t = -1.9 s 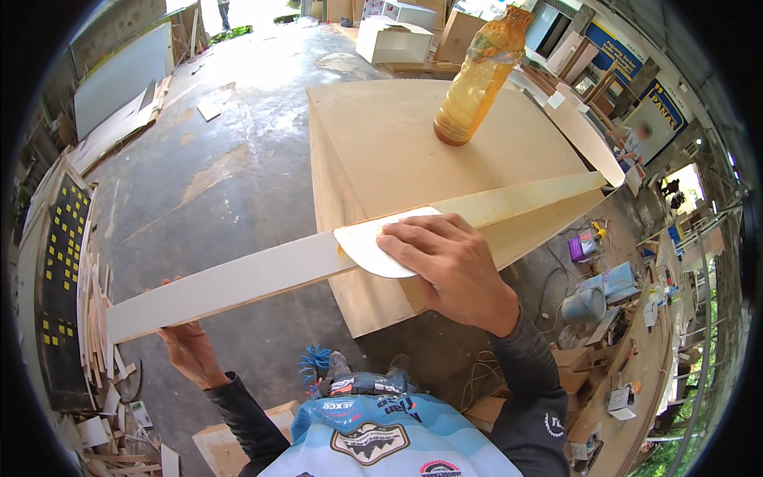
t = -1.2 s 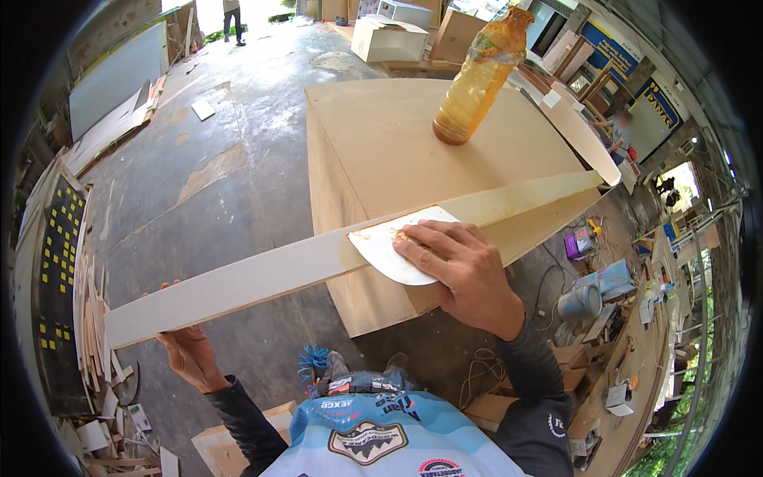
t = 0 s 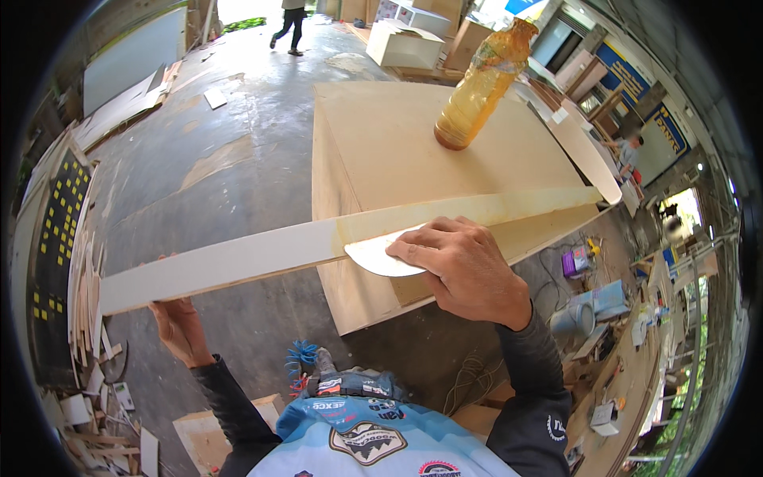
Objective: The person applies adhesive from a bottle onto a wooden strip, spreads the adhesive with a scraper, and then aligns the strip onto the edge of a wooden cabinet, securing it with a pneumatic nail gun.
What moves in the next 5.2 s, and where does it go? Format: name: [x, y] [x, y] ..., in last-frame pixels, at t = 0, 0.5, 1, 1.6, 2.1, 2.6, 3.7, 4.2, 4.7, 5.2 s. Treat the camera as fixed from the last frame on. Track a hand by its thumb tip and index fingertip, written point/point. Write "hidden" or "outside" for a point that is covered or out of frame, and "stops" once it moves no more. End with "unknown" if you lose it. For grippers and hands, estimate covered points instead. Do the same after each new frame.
long wooden strip with white face: [352, 234] [348, 221] [332, 229] [349, 249] [339, 252] [334, 252] [325, 254] [320, 256] [319, 255] [309, 252]
white rounded glue scraper: [397, 250] [443, 237] [326, 265] [494, 226] [461, 257] [353, 254] [355, 244] [342, 245] [349, 280] [287, 269]
left hand: [152, 303]/[145, 267] [148, 302]/[143, 274] [131, 313]/[128, 284] [140, 318]/[139, 268] [137, 323]/[140, 271] [135, 322]/[138, 274] [140, 325]/[139, 275] stops
right hand: [430, 264]/[396, 247] [477, 261]/[452, 230] [359, 297]/[325, 266] [512, 250]/[501, 225] [479, 293]/[456, 257] [393, 290]/[349, 258] [387, 277]/[347, 247] [380, 277]/[339, 246] [394, 312]/[344, 282] [320, 310]/[278, 270]

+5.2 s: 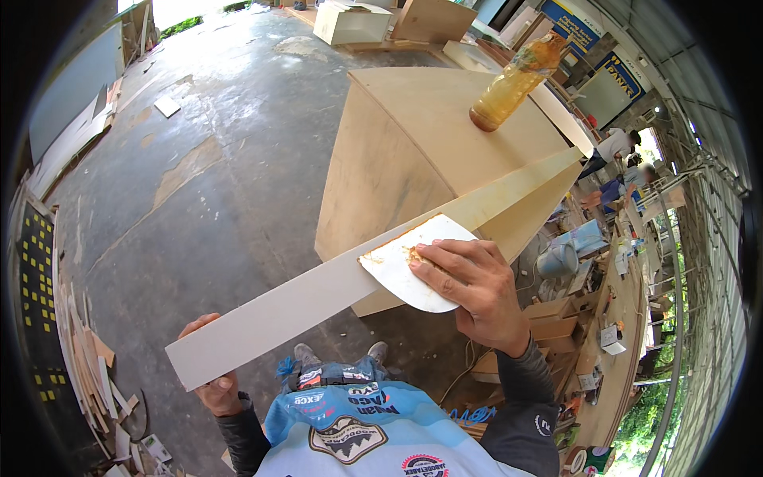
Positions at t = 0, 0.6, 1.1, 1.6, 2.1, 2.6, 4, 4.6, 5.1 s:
long wooden strip with white face: [403, 241] [404, 241] [406, 240] [402, 245] [405, 248] [404, 249] [388, 249] [381, 254] [381, 257]
white rounded glue scraper: [417, 261] [412, 258] [413, 257] [426, 311] [358, 289] [360, 299] [289, 327] stops
right hand: [453, 289]/[419, 264] [443, 290]/[410, 263] [449, 284]/[414, 259] [466, 324]/[430, 307] [395, 320]/[355, 292] [388, 330]/[363, 302] [313, 361]/[288, 325] stops

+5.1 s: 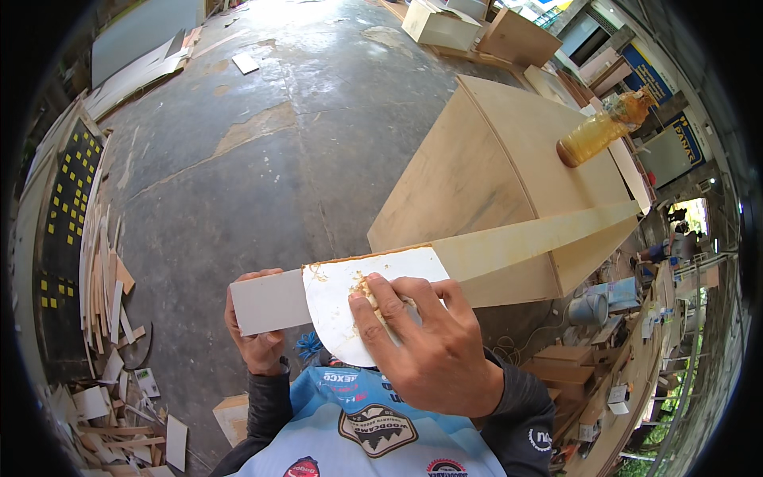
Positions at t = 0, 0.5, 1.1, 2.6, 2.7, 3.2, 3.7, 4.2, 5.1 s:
white rounded glue scraper: [370, 302] [346, 354] [306, 313] [289, 322] [288, 318] [281, 314] [280, 319] [317, 320] [367, 282]
left hand: [280, 339]/[255, 272] [277, 324]/[263, 266] [281, 298]/[271, 271] [281, 293]/[279, 270] [277, 291]/[281, 272] [276, 299]/[289, 278] [279, 301]/[284, 273] [283, 302]/[271, 269] [261, 315]/[251, 259]
right hand: [383, 335]/[370, 296] [380, 388]/[357, 353] [316, 348]/[296, 310] [323, 354]/[295, 314] [316, 344]/[283, 307] [298, 346]/[271, 310] [301, 355]/[273, 316] [343, 358]/[319, 321] [395, 309]/[375, 280]

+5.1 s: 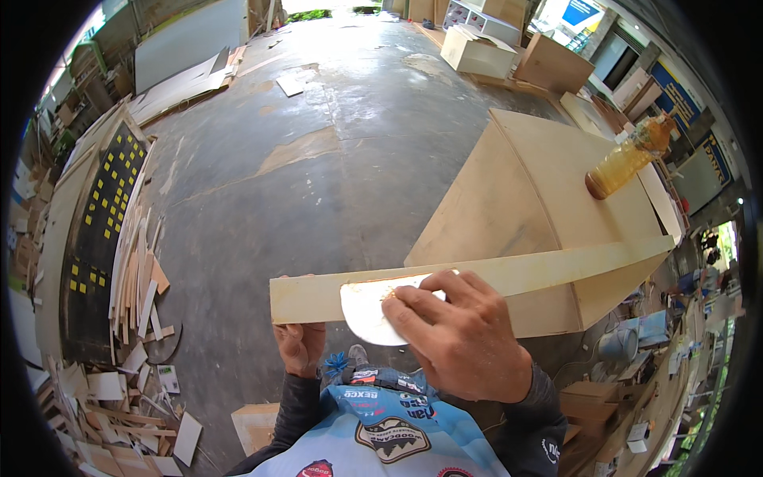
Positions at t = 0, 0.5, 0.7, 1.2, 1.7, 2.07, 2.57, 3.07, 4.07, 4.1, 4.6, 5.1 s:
long wooden strip with white face: [498, 277] [483, 283] [483, 278] [510, 260] [657, 233] stops
white rounded glue scraper: [389, 306] [430, 288] [633, 237] [702, 225] [669, 96] [723, 209] [666, 411] [665, 458] [669, 446] [669, 445] [678, 415] [695, 409]
plastic bottle of amber glue: [628, 159] [628, 159] [628, 159] [628, 159] [628, 159] [605, 134] [709, 241] [621, 401] [614, 409] [615, 408] [627, 387] [622, 399]
left hand: [291, 328]/[286, 277] [283, 323]/[276, 276] [276, 323]/[268, 278] [354, 332]/[359, 290] [577, 294]/[586, 251] [620, 145]/[604, 97] [726, 258]/[742, 229] [622, 412]/[643, 409] [616, 422]/[633, 420] [617, 421]/[634, 418] [632, 397]/[647, 394] [629, 407]/[644, 402]
right hand: [413, 333]/[396, 305] [405, 363]/[387, 330] [445, 393]/[429, 367] [701, 248]/[701, 240] [685, 120]/[682, 110] [726, 230]/[729, 221] [633, 424]/[640, 424] [618, 471]/[625, 469] [620, 453]/[628, 450] [621, 452]/[628, 449] [628, 434]/[639, 427] [647, 428]/[659, 421]

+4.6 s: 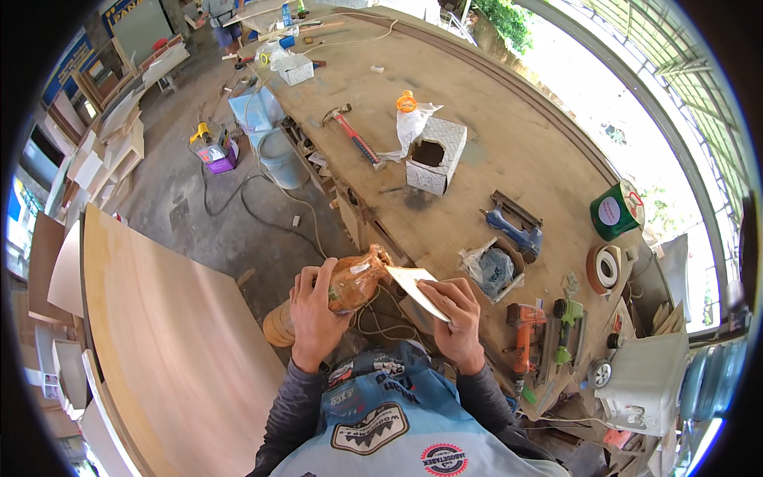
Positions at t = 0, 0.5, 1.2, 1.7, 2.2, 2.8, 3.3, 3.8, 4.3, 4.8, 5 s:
long wooden strip with white face: [95, 388] [95, 388] [95, 388] [95, 388] [95, 388] [95, 388] [95, 388] [95, 388] [95, 388] outside outside
white rounded glue scraper: [417, 290] [409, 195] [501, 143] [505, 166] [504, 166] hidden hidden hidden hidden hidden hidden
plastic bottle of amber glue: [330, 295] [355, 283] [467, 192] [472, 193] [467, 198] [467, 198] hidden hidden hidden hidden hidden
left hand: [350, 306]/[336, 262] [371, 293]/[357, 248] [490, 197]/[464, 154] [485, 217]/[458, 176] [451, 229]/[420, 196] [329, 420]/[323, 422] [377, 465]/[377, 463] outside [390, 427]/[393, 429] outside outside
right hand: [436, 311]/[424, 285] [430, 262]/[413, 224] [551, 297]/[552, 269] [530, 297]/[524, 277] [488, 296]/[478, 279] [332, 329]/[322, 328] [248, 400]/[237, 401] outside [134, 438]/[125, 446] [105, 360]/[93, 383] [102, 353]/[85, 374]

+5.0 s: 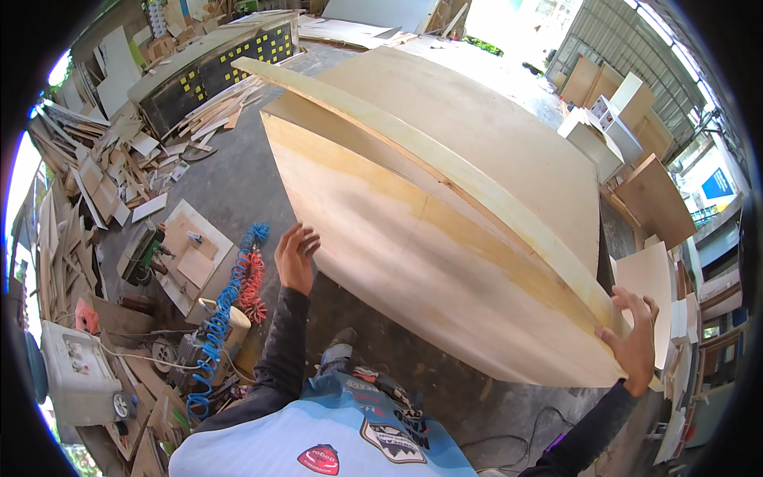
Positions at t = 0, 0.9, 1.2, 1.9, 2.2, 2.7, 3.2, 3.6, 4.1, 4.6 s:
long wooden strip with white face: [453, 169] [449, 334] [429, 321] [350, 327] [317, 319] [348, 309] [392, 338] [522, 352] [552, 322] [554, 318]
left hand: [291, 234]/[294, 225] [320, 180]/[350, 165] [275, 171]/[305, 147] [201, 215]/[230, 201] [197, 219]/[227, 208] [224, 211]/[253, 202] [273, 234]/[290, 224] [379, 261]/[377, 249] [453, 253]/[434, 246] [458, 245]/[438, 240]
right hand: [595, 332]/[611, 289] [536, 476]/[555, 457] [536, 443]/[548, 434] [458, 404]/[469, 392] [531, 395]/[537, 390] [543, 327]/[561, 321] [571, 412]/[574, 400] [622, 394]/[619, 391] [644, 368]/[638, 373] [644, 365]/[638, 371]

